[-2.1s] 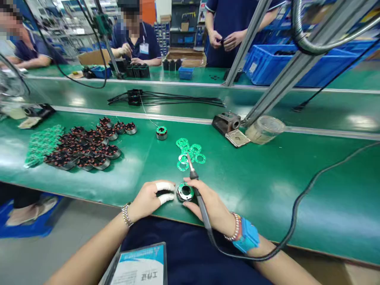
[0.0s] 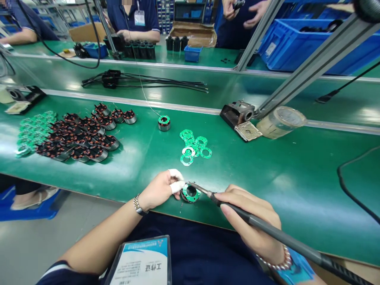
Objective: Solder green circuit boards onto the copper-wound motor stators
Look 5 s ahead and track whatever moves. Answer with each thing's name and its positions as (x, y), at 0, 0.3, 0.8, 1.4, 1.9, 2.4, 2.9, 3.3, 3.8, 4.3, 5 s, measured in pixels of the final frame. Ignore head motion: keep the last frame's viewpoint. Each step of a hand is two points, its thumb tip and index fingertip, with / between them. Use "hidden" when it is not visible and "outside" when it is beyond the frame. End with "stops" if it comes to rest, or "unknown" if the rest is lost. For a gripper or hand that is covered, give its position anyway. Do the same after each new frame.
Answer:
soldering iron: (252, 220) (226, 204) (216, 201) (210, 203) (207, 203) (250, 221) (251, 224) (211, 203) (211, 205) (206, 205) (205, 203)
left hand: (188, 183)/(182, 185) (188, 183)/(184, 185) (181, 207)/(186, 209) (187, 190)/(182, 193) (185, 188)/(181, 192) (185, 189)/(181, 191) (184, 188)/(180, 191) (186, 187)/(182, 189) (186, 197)/(185, 196) (190, 192)/(183, 195) (188, 189)/(183, 194)
right hand: (223, 203)/(213, 199) (206, 192)/(199, 186) (196, 193)/(191, 182) (193, 190)/(188, 186) (192, 190)/(187, 188) (218, 205)/(209, 202) (220, 206)/(209, 205) (198, 198)/(187, 195) (192, 200)/(190, 186) (192, 191)/(184, 188) (192, 189)/(187, 183)

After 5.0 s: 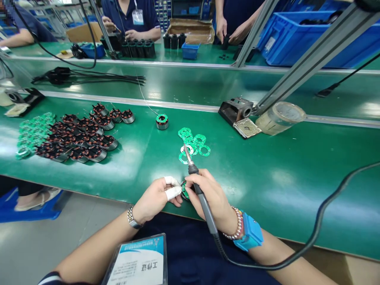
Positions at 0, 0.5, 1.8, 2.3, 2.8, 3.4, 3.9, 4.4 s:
soldering iron: (202, 200) (247, 224) (205, 201) (204, 200) (205, 202) (213, 197) (212, 200) (214, 195)
stator with green circuit board: (187, 189) (187, 190) (188, 190) (188, 190) (189, 189) (195, 193) (196, 192) (196, 189)
left hand: (186, 187)/(181, 192) (184, 187)/(179, 191) (178, 187)/(179, 184) (174, 191)/(178, 189) (176, 199)/(184, 186) (178, 193)/(185, 183) (181, 193)/(183, 191) (179, 193)/(182, 181)
right hand: (190, 186)/(185, 181) (218, 205)/(206, 201) (189, 198)/(187, 183) (189, 198)/(186, 183) (189, 196)/(187, 182) (195, 198)/(194, 181) (193, 196)/(195, 180) (195, 192)/(197, 174)

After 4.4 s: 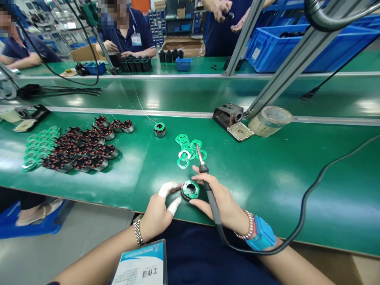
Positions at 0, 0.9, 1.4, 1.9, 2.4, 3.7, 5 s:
soldering iron: (211, 196) (201, 197) (250, 159) (279, 140) (272, 142) (206, 201) (245, 206)
stator with green circuit board: (190, 190) (187, 183) (162, 131) (174, 103) (180, 94) (148, 103) (148, 103)
stator with green circuit board: (160, 130) (160, 130) (160, 130) (174, 101) (176, 90) (145, 99) (145, 99)
copper-wound motor stator: (127, 127) (127, 127) (127, 127) hidden hidden (161, 178) (175, 193)
green ring circuit board: (201, 155) (201, 155) (201, 155) (201, 155) (201, 155) (192, 190) (192, 188)
left hand: (178, 198)/(180, 185) (181, 199)/(180, 181) (163, 143)/(165, 119) (175, 112)/(174, 94) (181, 109)/(178, 96) (160, 191)/(161, 166) (174, 200)/(182, 181)
right hand: (193, 196)/(193, 177) (185, 193)/(185, 178) (229, 157)/(235, 143) (270, 129)/(268, 130) (255, 137)/(254, 135) (196, 194)/(190, 189) (218, 195)/(213, 195)

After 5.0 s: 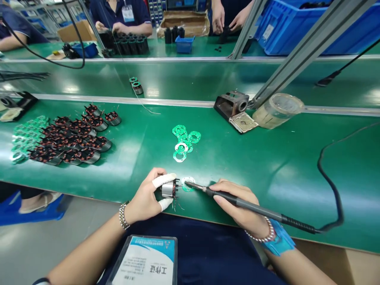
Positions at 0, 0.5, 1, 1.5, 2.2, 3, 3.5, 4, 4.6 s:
soldering iron: (243, 204) (238, 204) (236, 203) (236, 205) (241, 204) (231, 193) (217, 193) (201, 189) (197, 193)
copper-wound motor stator: (170, 188) (170, 187) (170, 186) (170, 186) (170, 186) (180, 183) (180, 183) (177, 184) (176, 184)
green ring circuit board: (189, 184) (189, 184) (189, 184) (189, 184) (189, 184) (202, 186) (198, 179) (182, 184) (183, 183)
left hand: (169, 195)/(177, 176) (169, 195)/(178, 174) (170, 194)/(178, 173) (170, 193)/(178, 174) (170, 193)/(179, 174) (182, 193)/(182, 173) (184, 194)/(182, 172) (182, 192)/(183, 171) (181, 192)/(182, 170)
right hand: (215, 192)/(210, 191) (211, 194)/(205, 193) (210, 193)/(204, 193) (211, 195)/(204, 194) (216, 193)/(212, 186) (202, 189)/(211, 172) (192, 184)/(197, 168) (176, 192)/(181, 173) (176, 190)/(176, 176)

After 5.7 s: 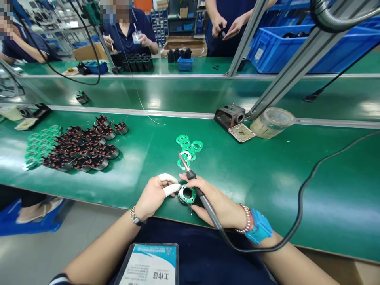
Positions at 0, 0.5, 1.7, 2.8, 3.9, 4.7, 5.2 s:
soldering iron: (205, 202) (206, 208) (238, 218) (209, 206) (208, 209) (238, 213) (238, 216)
left hand: (181, 185)/(178, 183) (183, 185)/(180, 190) (182, 187)/(178, 189) (183, 196)/(180, 192) (183, 187)/(180, 190) stops
right hand: (193, 202)/(186, 188) (193, 198)/(187, 193) (211, 202)/(203, 195) (191, 196)/(190, 184) (191, 196)/(186, 190) (212, 201)/(202, 200) (212, 202)/(200, 200)

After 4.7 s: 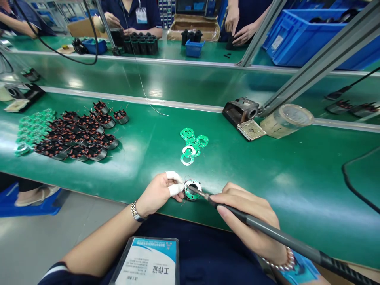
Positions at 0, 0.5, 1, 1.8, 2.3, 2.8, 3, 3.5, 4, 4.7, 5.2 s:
soldering iron: (252, 221) (253, 224) (218, 202) (217, 207) (211, 201) (257, 234) (256, 237) (257, 238) (214, 207) (212, 205) (215, 202)
left hand: (187, 187)/(183, 187) (187, 186)/(183, 186) (186, 185)/(182, 185) (192, 194)/(186, 194) (191, 189)/(186, 192) (187, 191)/(183, 191) (187, 191)/(183, 192) (187, 190)/(183, 191) (186, 189)/(183, 186) (183, 194)/(181, 194) (183, 199)/(187, 186)
right hand: (221, 204)/(210, 202) (221, 205)/(208, 202) (201, 196)/(192, 189) (198, 192)/(194, 186) (197, 188)/(192, 183) (226, 213)/(214, 209) (223, 213)/(210, 211) (226, 214)/(214, 210) (196, 199)/(194, 185) (196, 199)/(193, 186) (195, 195)/(195, 184)

